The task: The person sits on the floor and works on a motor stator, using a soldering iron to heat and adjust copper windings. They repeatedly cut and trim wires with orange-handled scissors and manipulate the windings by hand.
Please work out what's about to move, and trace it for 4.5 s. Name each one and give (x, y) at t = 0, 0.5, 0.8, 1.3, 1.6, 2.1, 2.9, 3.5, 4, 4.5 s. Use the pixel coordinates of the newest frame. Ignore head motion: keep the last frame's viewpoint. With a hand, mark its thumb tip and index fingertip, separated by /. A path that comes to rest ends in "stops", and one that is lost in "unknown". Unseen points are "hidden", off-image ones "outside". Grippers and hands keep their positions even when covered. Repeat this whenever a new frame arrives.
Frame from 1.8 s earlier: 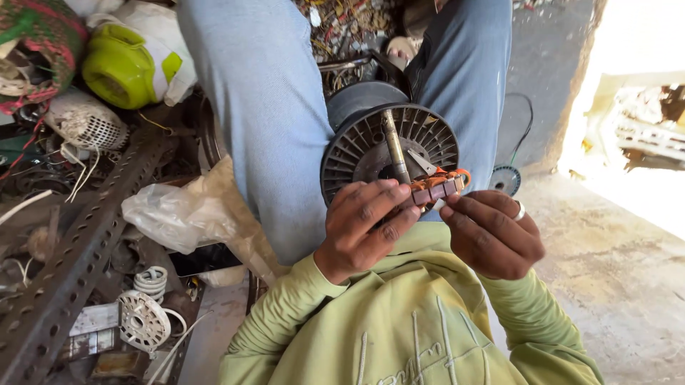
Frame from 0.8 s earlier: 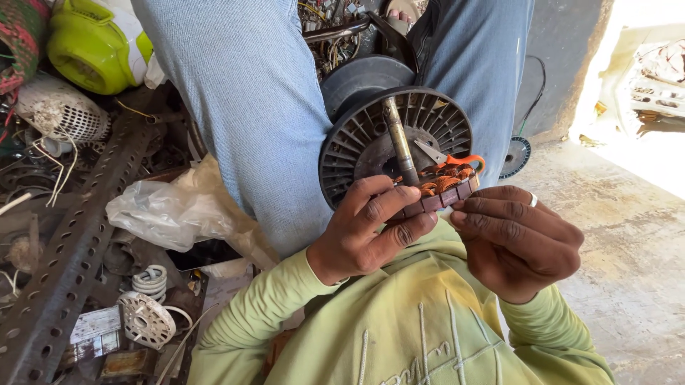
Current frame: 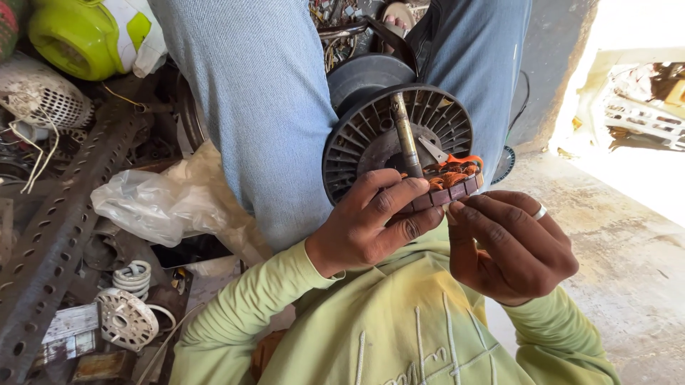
motor stator with copper windings and shaft: (428, 189) (421, 190) (406, 199) (413, 183) (410, 184) (403, 185) (392, 186) (381, 192) (385, 189) (403, 189)
small white insulation paper piece: (447, 211) (444, 209) (442, 208) (439, 207) (437, 211) (429, 214) (425, 220) (415, 217) (404, 214) (422, 217)
left hand: (426, 220)/(443, 210) (415, 218)/(436, 206) (422, 206)/(414, 159) (427, 204)/(395, 195) (421, 205)/(402, 189) (410, 209)/(396, 193) (405, 215)/(395, 194) (403, 215)/(389, 199) (400, 229)/(395, 189) (409, 206)/(390, 200)
right hand: (461, 200)/(461, 202) (458, 203)/(450, 195) (454, 212)/(444, 204) (451, 224)/(445, 205) (452, 220)/(445, 204) (440, 217)/(434, 207) (442, 221)/(429, 213) (435, 210)/(422, 206) (438, 222)/(463, 211) (438, 231)/(456, 215)

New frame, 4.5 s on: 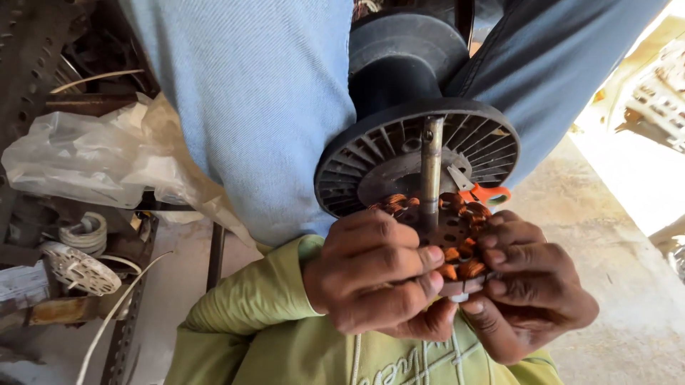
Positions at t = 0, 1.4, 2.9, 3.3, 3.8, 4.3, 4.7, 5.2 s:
motor stator with copper windings and shaft: (437, 241) (444, 259) (452, 250) stops
orange-handled scissors: (476, 191) (476, 191) (476, 191) (468, 202) (481, 244) (415, 294) (418, 298) (418, 286)
small white insulation paper piece: (458, 297) hidden (427, 331) (419, 361) (424, 344) (430, 362) (431, 371) (427, 364)
left hand: (450, 293)/(427, 281) (457, 293)/(459, 287) (425, 346)/(422, 336) (411, 364)/(411, 356) (414, 348)/(417, 337) (420, 367)/(420, 356) (421, 376)/(422, 366) (418, 369)/(418, 361)
right hand: (468, 304)/(494, 289) (495, 290)/(494, 243) (424, 322)/(435, 326) (468, 262)/(499, 265) (471, 291)/(488, 273) (411, 345)/(413, 320) (415, 345)/(409, 318) (410, 321)/(407, 302)

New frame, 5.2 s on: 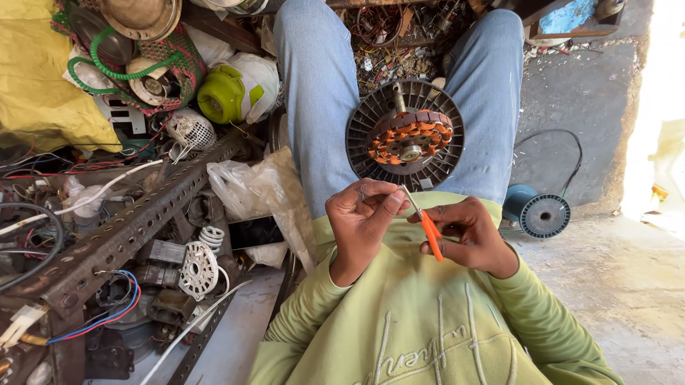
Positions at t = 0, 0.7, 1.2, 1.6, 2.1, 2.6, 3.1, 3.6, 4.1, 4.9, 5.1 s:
orange-handled scissors: (427, 225) (437, 220) (427, 226) (431, 226) (458, 205) (457, 152) stops
small white insulation paper piece: (404, 191) (406, 193) (408, 194) (411, 194) (401, 189) (413, 197) (424, 198) (426, 205) (431, 215) (425, 202) (426, 202)
left hand: (397, 195)/(396, 189) (396, 186)/(396, 186) (404, 192)/(390, 184) (405, 193)/(393, 187) (399, 191)/(397, 185) (406, 198)/(400, 191) (423, 202)/(418, 194) (419, 208)/(417, 201) (426, 214)/(421, 212) (415, 203)/(414, 190) (427, 203)/(422, 194)
right hand: (425, 250)/(414, 224) (434, 245)/(425, 210) (428, 252)/(416, 215) (435, 253)/(418, 217) (459, 211)/(462, 194) (457, 155)/(463, 140) (433, 204)/(434, 195) (434, 201)/(434, 197) (442, 216)/(436, 212) (427, 204)/(431, 199) (433, 198)/(431, 195)

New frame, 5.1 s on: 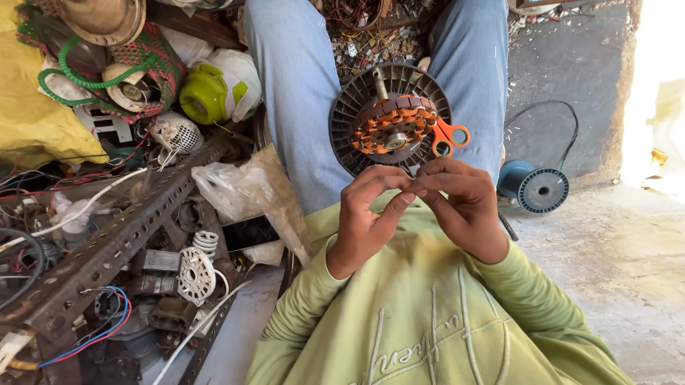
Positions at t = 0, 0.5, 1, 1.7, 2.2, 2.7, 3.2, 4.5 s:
small white insulation paper piece: (413, 191) (415, 189) (417, 195) (409, 170) (411, 115) (406, 112) (421, 111) (398, 109)
left hand: (413, 192)/(407, 184) (410, 187)/(406, 188) (408, 190)/(399, 197) (405, 166)/(392, 166) (392, 130)/(392, 120) (395, 137)/(400, 120) (392, 135)/(392, 117) (390, 138)/(393, 119)
right hand: (420, 187)/(416, 184) (423, 191)/(421, 187) (421, 198)/(422, 192) (414, 176)/(419, 166) (423, 107)/(424, 106) (419, 111)/(414, 104) (425, 107)/(429, 107) (413, 109)/(404, 100)

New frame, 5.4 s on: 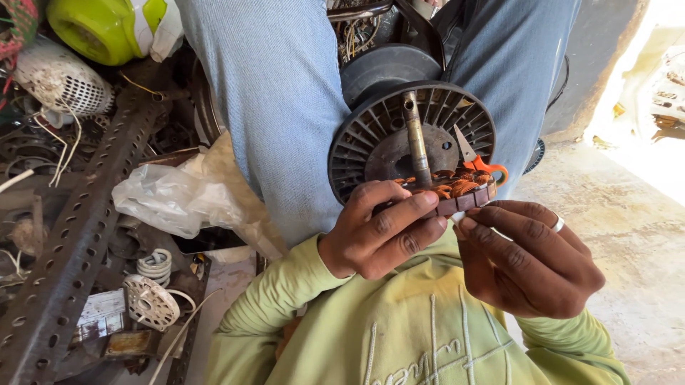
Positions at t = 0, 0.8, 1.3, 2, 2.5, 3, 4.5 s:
motor stator with copper windings and shaft: (437, 196) (433, 197) (427, 200) (400, 208) (408, 207) (402, 207) (405, 202)
small white insulation paper piece: (457, 217) (453, 220) hidden hidden (442, 224) (443, 225) (434, 226)
left hand: (433, 219)/(442, 218) (434, 233)/(446, 223) (429, 239)/(431, 231) (424, 233)/(416, 197) (431, 230)/(431, 195) (425, 226)/(426, 169) (426, 245)/(445, 165)
right hand: (472, 213)/(471, 218) (479, 219)/(469, 215) (467, 228)/(455, 216) (458, 229)/(447, 221) (463, 232)/(448, 222) (462, 237)/(448, 225) (451, 230)/(482, 203)

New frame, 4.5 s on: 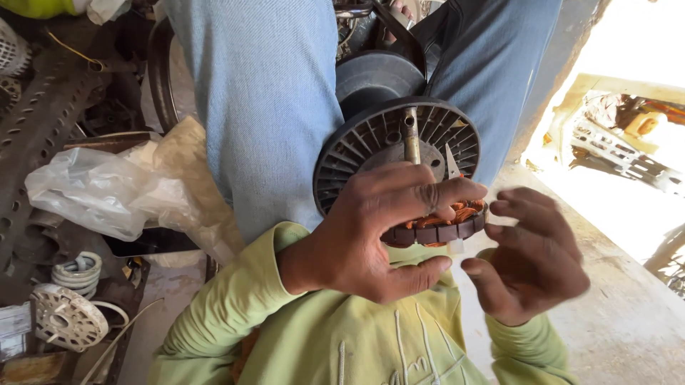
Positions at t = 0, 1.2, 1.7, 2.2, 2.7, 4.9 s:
motor stator with copper windings and shaft: (430, 221) (422, 200) (427, 204) (441, 225) (443, 221) (415, 224)
orange-handled scissors: (454, 173) (454, 173) (454, 173) (454, 173) (454, 173) (517, 197)
small white insulation paper piece: (456, 247) hidden (454, 222) (474, 238) (502, 227) hidden
left hand: (440, 263)/(478, 188) (439, 194)/(456, 162) (449, 222)/(460, 196) (460, 244)/(464, 193) (473, 245)/(507, 194) unknown
right hand: (455, 248)/(487, 223) (463, 254)/(501, 247) (469, 241)/(502, 231) (474, 242)/(491, 192) (495, 237)/(515, 176) (514, 226)/(538, 192)

